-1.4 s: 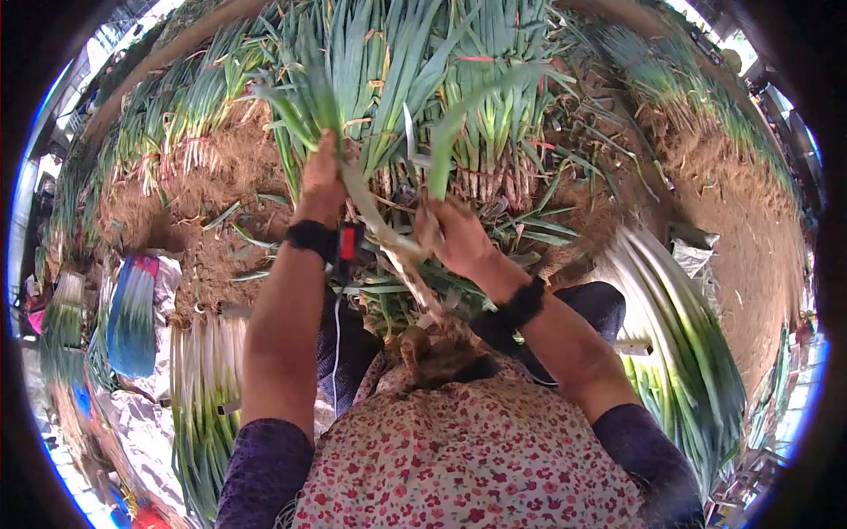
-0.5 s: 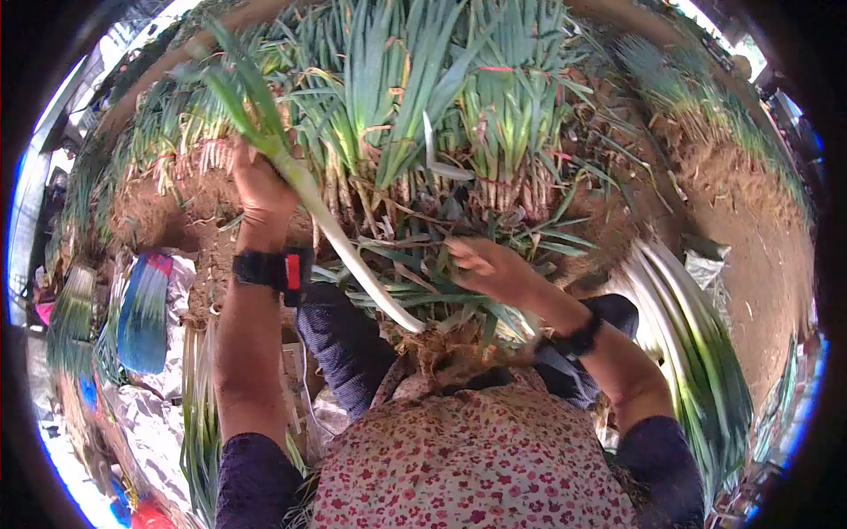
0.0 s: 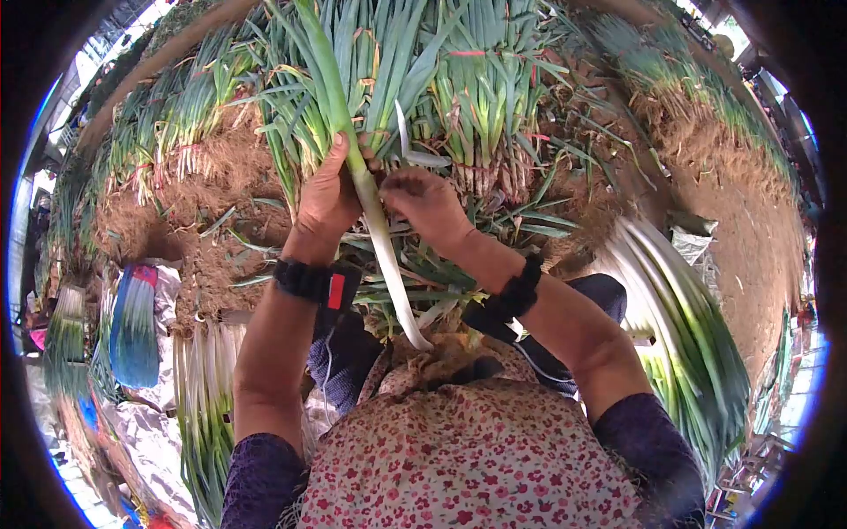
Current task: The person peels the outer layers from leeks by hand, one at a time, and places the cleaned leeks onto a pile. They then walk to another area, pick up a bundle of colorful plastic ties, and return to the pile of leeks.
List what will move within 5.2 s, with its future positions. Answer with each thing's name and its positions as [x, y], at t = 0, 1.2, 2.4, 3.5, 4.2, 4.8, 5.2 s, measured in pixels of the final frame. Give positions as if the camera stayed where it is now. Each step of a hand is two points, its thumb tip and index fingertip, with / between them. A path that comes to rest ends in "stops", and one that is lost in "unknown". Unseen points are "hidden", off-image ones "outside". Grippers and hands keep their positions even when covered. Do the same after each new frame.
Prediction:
leek with curved white stalk: [361, 181] [338, 208] [298, 185] hidden hidden hidden hidden
left hand: [333, 134]/[366, 136] [316, 182]/[340, 185] [281, 143]/[284, 143] [461, 289]/[460, 283] [353, 202]/[356, 205] [352, 178]/[361, 183] [353, 170]/[359, 174]
right hand: [384, 197]/[382, 190] [437, 292]/[433, 287] [420, 262]/[414, 225] [619, 461]/[618, 459] [491, 221]/[484, 219] [376, 161]/[379, 163] [372, 124]/[377, 127]

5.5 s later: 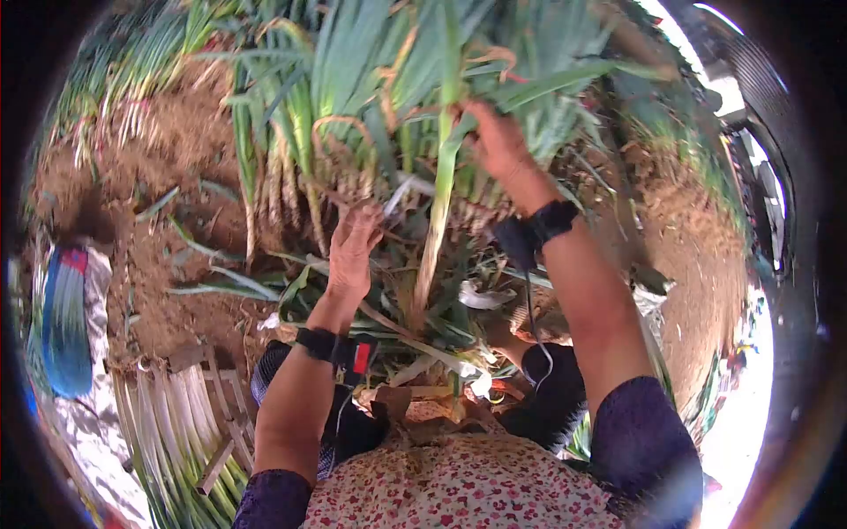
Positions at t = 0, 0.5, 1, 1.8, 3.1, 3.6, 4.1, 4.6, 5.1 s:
thick leek with long white stalk: [447, 152] [407, 234] [508, 306] [283, 242] [465, 283] [486, 312] [470, 323] [315, 263] [193, 257]
left hand: [371, 211]/[376, 205] [439, 179]/[436, 171] [541, 283]/[558, 270] [203, 130]/[212, 144] [405, 244]/[449, 240] [529, 298]/[527, 300] [518, 292]/[495, 280] [288, 193]/[281, 193] [124, 205]/[134, 222]
right hand: [458, 115]/[454, 113] [493, 410]/[490, 391] [551, 365]/[538, 319] [480, 433]/[477, 405] [515, 428]/[485, 416] [504, 375]/[501, 348] [490, 392]/[498, 376] [504, 464]/[500, 446] [547, 453]/[551, 424]

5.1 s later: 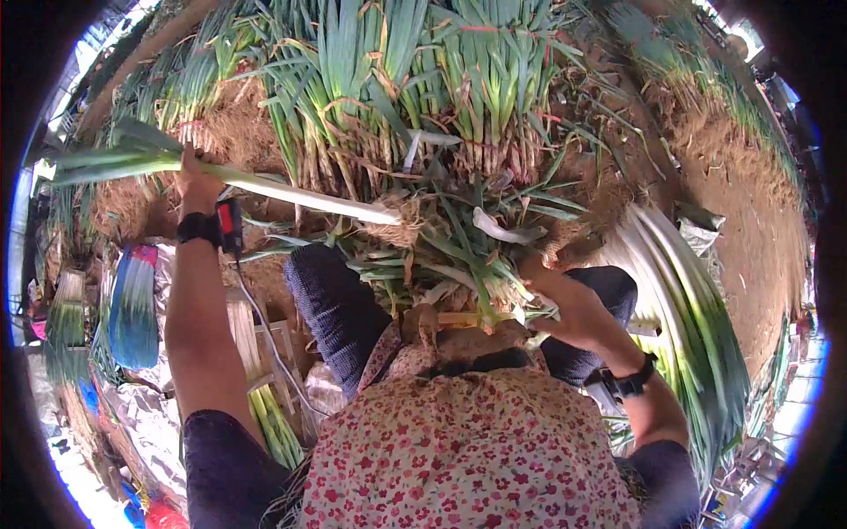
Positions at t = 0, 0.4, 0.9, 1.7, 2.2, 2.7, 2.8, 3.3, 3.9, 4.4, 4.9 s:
thick leek with long white stalk: [236, 177] [253, 159] [297, 184] [316, 144] [464, 76] [681, 126] [724, 164] [746, 266] [705, 277] stops
left hand: [191, 141]/[197, 151] [203, 128]/[220, 123] [264, 144]/[266, 141] [313, 107]/[304, 100] [475, 88]/[467, 78] [689, 128]/[686, 122] [731, 156]/[728, 157] [700, 197]/[704, 199] [652, 214]/[664, 215] [656, 210]/[661, 207] [657, 207]/[656, 206]
right hand: [537, 327]/[535, 289] [427, 245]/[425, 215] [455, 295]/[453, 279] [591, 293]/[594, 274] [578, 254]/[577, 239] [670, 192]/[674, 175] [745, 172]/[745, 153] [782, 314]/[781, 290] [728, 298]/[732, 295] [721, 292]/[722, 288] [726, 294]/[726, 290]

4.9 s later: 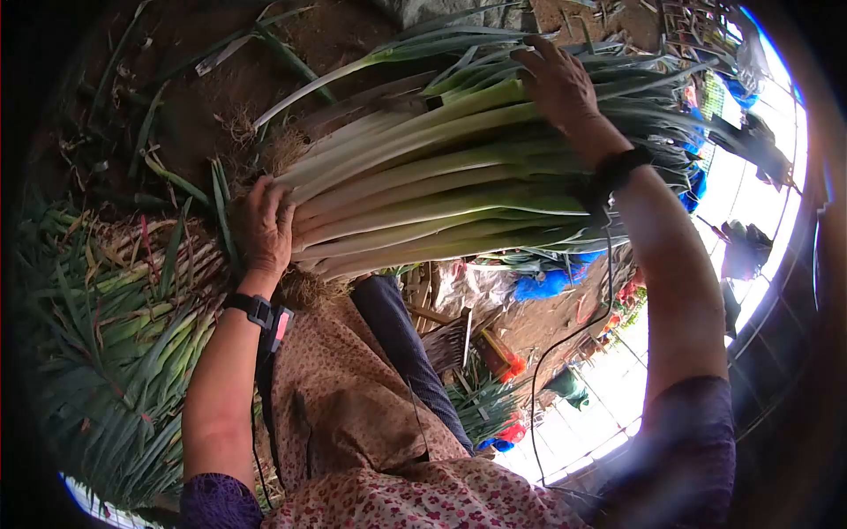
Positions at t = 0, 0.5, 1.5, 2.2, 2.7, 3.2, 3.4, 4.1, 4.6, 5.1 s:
left hand: [289, 201]/[283, 188] [289, 202]/[283, 194] [255, 189]/[247, 179] [290, 185]/[289, 169] [290, 176]/[289, 162] [290, 178]/[287, 162] [288, 179]/[285, 162] [231, 127]/[229, 121] [281, 124]/[285, 116] [288, 91]/[291, 78]
right hand: [526, 70]/[519, 50] [516, 86]/[515, 69] [509, 87]/[511, 71] [514, 108]/[523, 78] [501, 110]/[504, 80] [532, 100]/[550, 71] [543, 103]/[555, 76] [461, 120]/[466, 89] [478, 124]/[475, 97] [476, 126]/[475, 96]

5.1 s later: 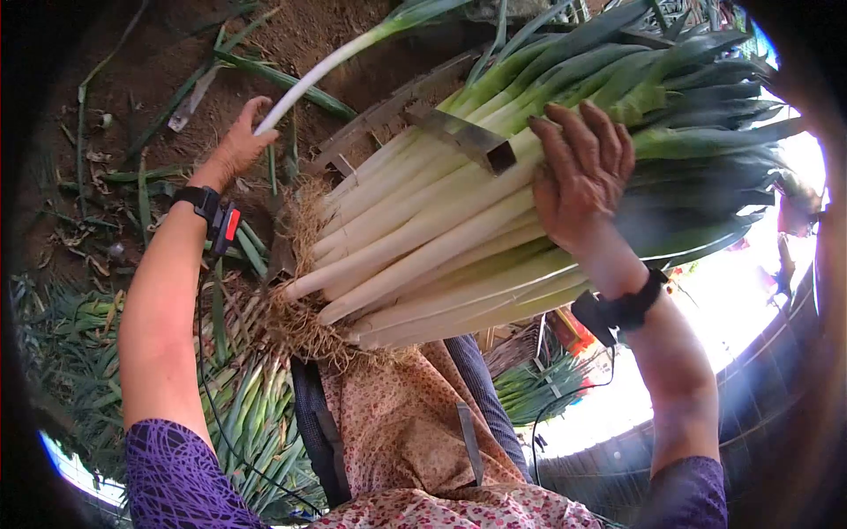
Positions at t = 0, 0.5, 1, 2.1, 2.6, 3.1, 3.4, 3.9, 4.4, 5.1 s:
slender peeled leek: [368, 38] [552, 190] [680, 246] [552, 246] [532, 238] [520, 258] [532, 256] [548, 258] stops
left hand: [273, 131]/[272, 110] [286, 428]/[292, 335] [435, 423]/[439, 375] [342, 347]/[317, 336] [341, 326]/[318, 315] [325, 335]/[310, 322] [336, 326]/[315, 319] [341, 288]/[330, 265] [322, 291]/[331, 264] [329, 265]/[311, 245]
right hand: [544, 170]/[538, 124] [551, 168]/[555, 130] [813, 291]/[799, 237] [594, 253]/[605, 227] [614, 247]/[603, 223] [584, 261]/[561, 246] [578, 267]/[559, 253] [575, 262]/[561, 244] [566, 138]/[550, 95] [550, 147]/[555, 102]

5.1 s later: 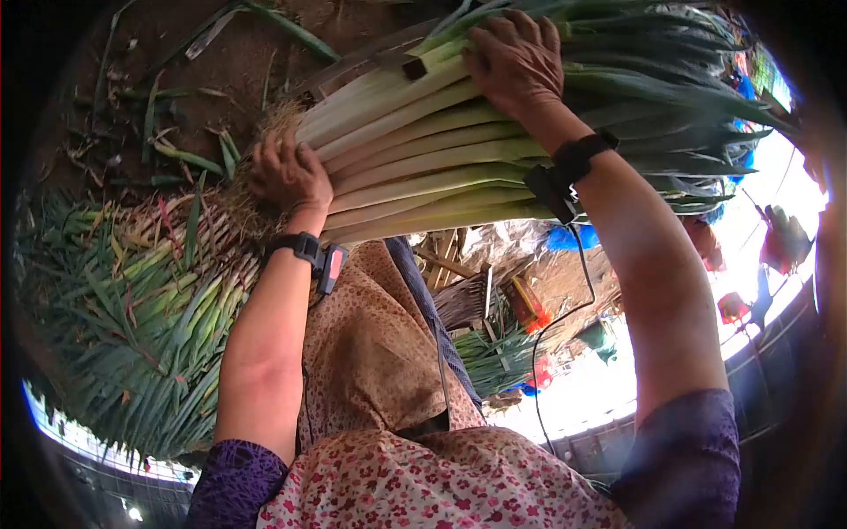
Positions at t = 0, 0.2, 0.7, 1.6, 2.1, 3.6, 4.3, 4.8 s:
left hand: [303, 145]/[292, 128] [303, 144]/[295, 127] [307, 140]/[301, 126] [336, 150]/[310, 129] [351, 157]/[322, 134] [323, 142]/[281, 125] [377, 179]/[348, 150] [406, 284]/[390, 254]
right hand: [469, 54]/[475, 27] [472, 50]/[479, 24] [495, 153]/[500, 121] [554, 207]/[588, 199] [580, 191]/[567, 201] [505, 251]/[506, 249] [455, 375]/[449, 369] [409, 415]/[403, 406]

